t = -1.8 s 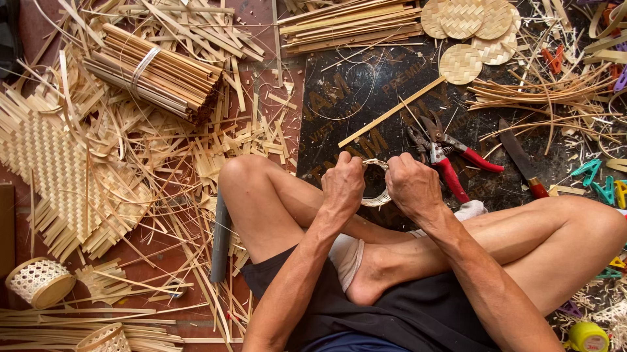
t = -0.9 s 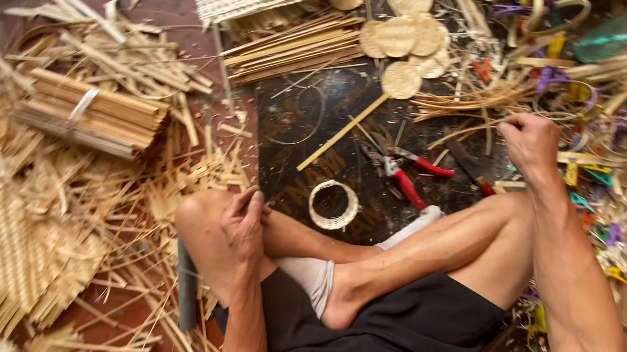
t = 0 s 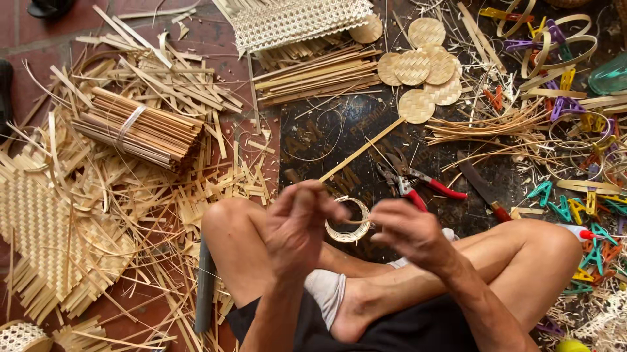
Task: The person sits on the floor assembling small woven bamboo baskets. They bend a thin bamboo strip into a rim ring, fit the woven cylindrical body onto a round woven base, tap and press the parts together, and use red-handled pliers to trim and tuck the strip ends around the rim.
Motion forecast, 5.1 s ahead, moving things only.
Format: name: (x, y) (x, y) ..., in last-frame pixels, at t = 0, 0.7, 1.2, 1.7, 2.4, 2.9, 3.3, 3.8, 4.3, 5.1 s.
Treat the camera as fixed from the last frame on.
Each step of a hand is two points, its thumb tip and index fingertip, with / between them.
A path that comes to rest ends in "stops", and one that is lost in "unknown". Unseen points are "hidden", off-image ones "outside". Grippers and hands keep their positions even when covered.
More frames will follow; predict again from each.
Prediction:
thin bamboo rim strip: (355, 221) (335, 211) (341, 215) (331, 235) (332, 236) (354, 215) (313, 209) (318, 213) (336, 228) (332, 241)
dark-handled pliers: (391, 180) (399, 180) (377, 232) (366, 247) (366, 250) (421, 236) (400, 245) (383, 236) (374, 239) (372, 253)
left hand: (297, 199)/(315, 187) (333, 219)/(339, 209) (341, 222)/(345, 216) (336, 235)/(338, 237) (339, 237)/(337, 241) (307, 238)/(311, 230) (237, 216)/(248, 209) (318, 220)/(325, 206) (345, 234)/(347, 223) (346, 243)/(345, 239)
right hand: (381, 237)/(379, 219) (414, 200)/(419, 186) (394, 252)/(385, 218) (376, 265)/(366, 247) (373, 263)/(367, 243) (417, 245)/(409, 226) (396, 253)/(399, 240) (393, 260)/(391, 239) (392, 254)/(394, 242) (388, 278)/(389, 276)

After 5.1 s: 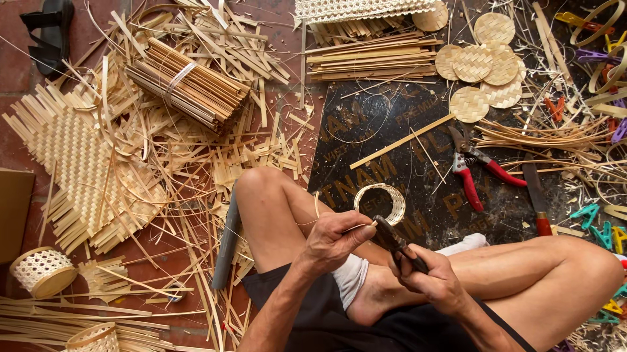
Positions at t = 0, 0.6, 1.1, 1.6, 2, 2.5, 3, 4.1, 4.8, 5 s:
thin bamboo rim strip: (359, 226) (362, 226) (362, 224) (347, 188) (325, 197) (345, 216) (303, 226) (294, 205) (294, 205) (299, 195)
dark-handled pliers: (397, 244) (399, 242) (396, 243) (428, 192) (442, 192) stops
red-handled pruning shears: (468, 162) (468, 162) (468, 162) (468, 162) (468, 162) (468, 162) (468, 162) (412, 251) (401, 260) (422, 250)
left hand: (373, 230)/(372, 226) (368, 228)/(371, 226) (368, 227)/(366, 229) (343, 202)/(349, 192) (290, 165)/(310, 166) (134, 171)/(123, 176) (260, 177)/(270, 161) (348, 220)/(347, 217) (356, 232)/(351, 226) (354, 221)/(350, 217)
right hand: (406, 273)/(408, 272) (410, 271)/(405, 266) (409, 270)/(403, 264) (448, 219)/(442, 206) (410, 213)/(411, 194) (383, 254)/(388, 253) (342, 234)/(337, 217) (404, 261)/(411, 219) (405, 268)/(404, 248) (415, 248)/(419, 237)

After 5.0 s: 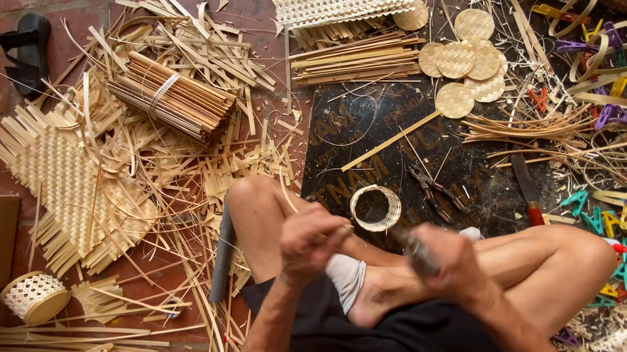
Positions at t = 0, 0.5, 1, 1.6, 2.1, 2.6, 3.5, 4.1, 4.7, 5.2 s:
woven cylindrical bamboo basket body: (375, 207) (375, 207) (375, 207) (375, 207) (375, 207) (375, 207) (373, 226) (380, 209) (377, 213) (374, 212)
thin bamboo rim strip: (292, 204) (292, 211) (319, 221) (378, 236) (387, 229) (384, 217) (469, 226) (407, 236) hidden hidden
red-handled pruning shears: (418, 250) (466, 190) (473, 186) stops
left hand: (349, 226)/(344, 223) (196, 239)/(216, 235) (229, 228)/(243, 228) (272, 230)/(280, 236) (360, 291)/(359, 284) (348, 245)/(351, 235) (394, 222)/(385, 219) (321, 241)/(332, 227) (358, 249)/(367, 242) (357, 250)/(365, 242)
right hand: (412, 249)/(415, 237) (475, 205)/(481, 168) (384, 198)/(387, 187) (483, 235)/(464, 221) (425, 292)/(430, 280) (422, 267)/(419, 257) (565, 257)/(541, 254) (506, 222)/(483, 227) (387, 254)/(390, 244) (389, 253)/(387, 241)

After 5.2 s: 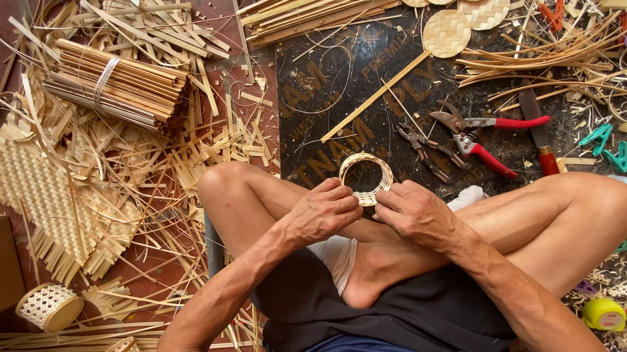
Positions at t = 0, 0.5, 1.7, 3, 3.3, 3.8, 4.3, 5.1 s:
woven cylindrical bamboo basket body: (365, 178) (363, 182) (360, 184) (356, 182) (358, 176) (357, 176) (360, 182) (353, 192)
left hand: (351, 220)/(359, 212) (348, 201)/(354, 200) (342, 204)/(343, 205) (350, 215)/(356, 204) (353, 216)/(357, 207) (355, 218)/(357, 210) (353, 226)/(360, 215) (351, 228)/(364, 216)
right hand: (386, 220)/(382, 208) (384, 222)/(378, 210) (380, 226)/(374, 215) (381, 216)/(376, 209) (368, 205)/(368, 200) (380, 195)/(379, 197) (383, 214)/(385, 211) (367, 203)/(361, 181)

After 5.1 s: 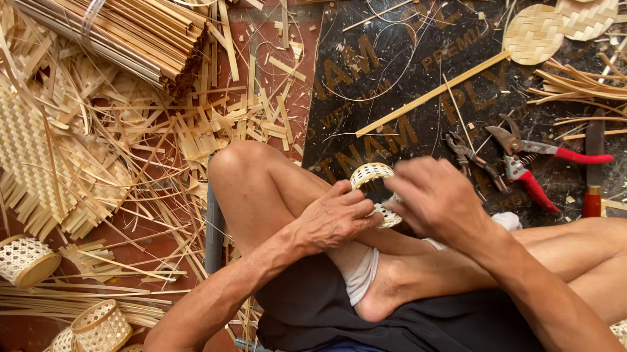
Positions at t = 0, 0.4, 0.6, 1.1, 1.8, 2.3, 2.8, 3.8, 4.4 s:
woven cylindrical bamboo basket body: (376, 194) (378, 186) (379, 182) (377, 219) (372, 233) (373, 236) (373, 233) (363, 178) (372, 166)
left hand: (363, 228)/(380, 218) (362, 214)/(377, 211) (363, 214)/(380, 211) (356, 267)/(375, 251) (356, 281)/(365, 262) (356, 282)/(363, 264) (360, 282)/(367, 268) (371, 216)/(370, 203) (353, 147)/(353, 141)
right hand: (390, 209)/(388, 185) (384, 174)/(399, 162) (393, 172)/(408, 169) (406, 269)/(394, 251) (400, 281)/(395, 265) (390, 279)/(402, 276) (394, 282)/(380, 259) (406, 197)/(419, 171) (382, 143)/(388, 148)

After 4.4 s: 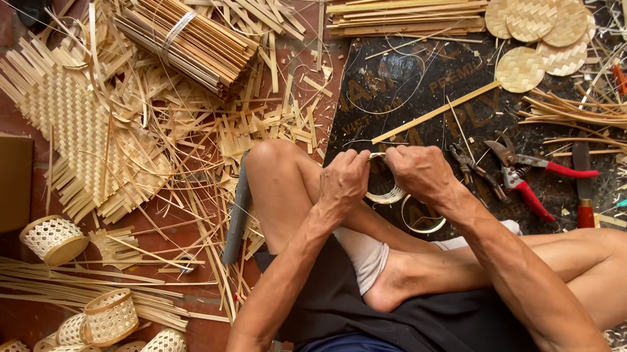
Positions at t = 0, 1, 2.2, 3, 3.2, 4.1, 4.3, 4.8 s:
woven cylindrical bamboo basket body: (383, 179) (388, 169) (395, 158) (422, 182) stops
bamboo rim ring: (424, 212) (424, 212) (443, 173) (434, 195) (436, 197) (443, 193) (439, 205) (444, 203)
left hand: (367, 160)/(368, 154) (369, 157)/(367, 148) (353, 159)/(355, 152) (391, 178)/(388, 154) (394, 175)/(391, 159) (395, 187)/(400, 179) (398, 189)/(404, 181) (412, 212)/(409, 192)
right hand: (393, 158)/(398, 163) (429, 159)/(435, 151) (455, 164)/(459, 163) (453, 177)/(457, 176) (453, 176)/(458, 178) (482, 198)/(469, 188) (467, 190)/(453, 178) (447, 177)/(446, 165)

